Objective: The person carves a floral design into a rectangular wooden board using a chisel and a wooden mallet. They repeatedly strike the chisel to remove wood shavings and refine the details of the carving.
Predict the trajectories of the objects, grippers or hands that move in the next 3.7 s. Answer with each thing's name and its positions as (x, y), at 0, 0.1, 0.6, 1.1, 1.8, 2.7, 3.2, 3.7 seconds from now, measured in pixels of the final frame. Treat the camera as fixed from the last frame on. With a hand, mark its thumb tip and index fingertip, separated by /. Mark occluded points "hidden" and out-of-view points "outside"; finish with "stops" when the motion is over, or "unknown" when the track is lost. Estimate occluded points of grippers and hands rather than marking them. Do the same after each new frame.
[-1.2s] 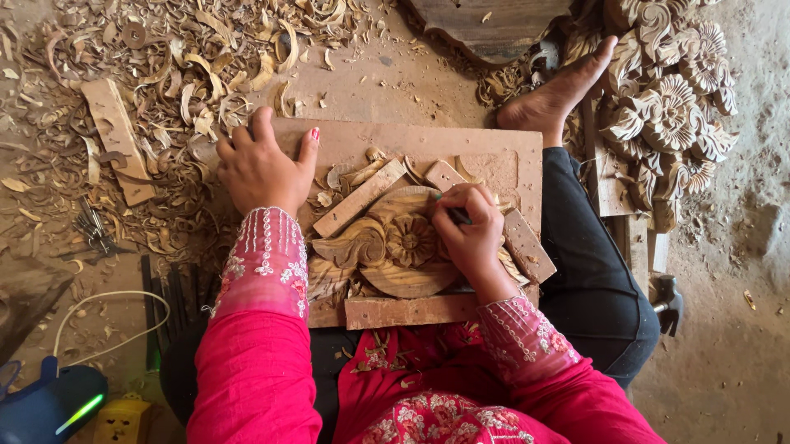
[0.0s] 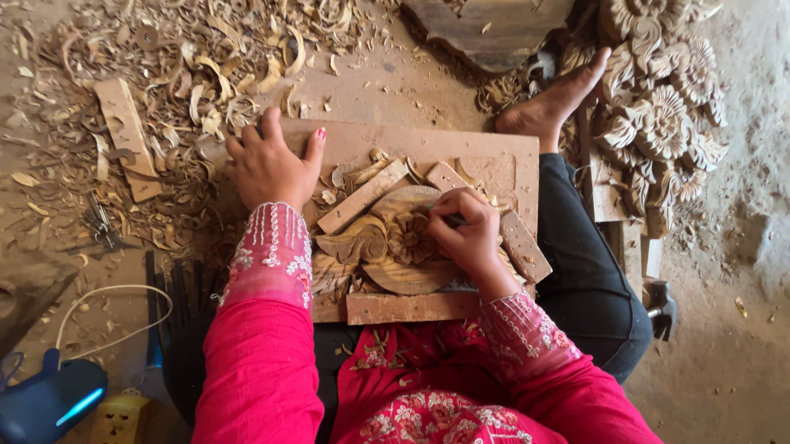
small metal carving chisel: (453, 221) (448, 211) (436, 204) (440, 215) (443, 221) (443, 223) (474, 218) (469, 216)
right hand: (430, 213)/(439, 211) (428, 204)/(436, 203) (417, 200)/(425, 198) (421, 210)/(432, 208) (422, 215)/(434, 213) (429, 215)/(438, 216) (461, 207)/(469, 209) (459, 206)/(467, 211)

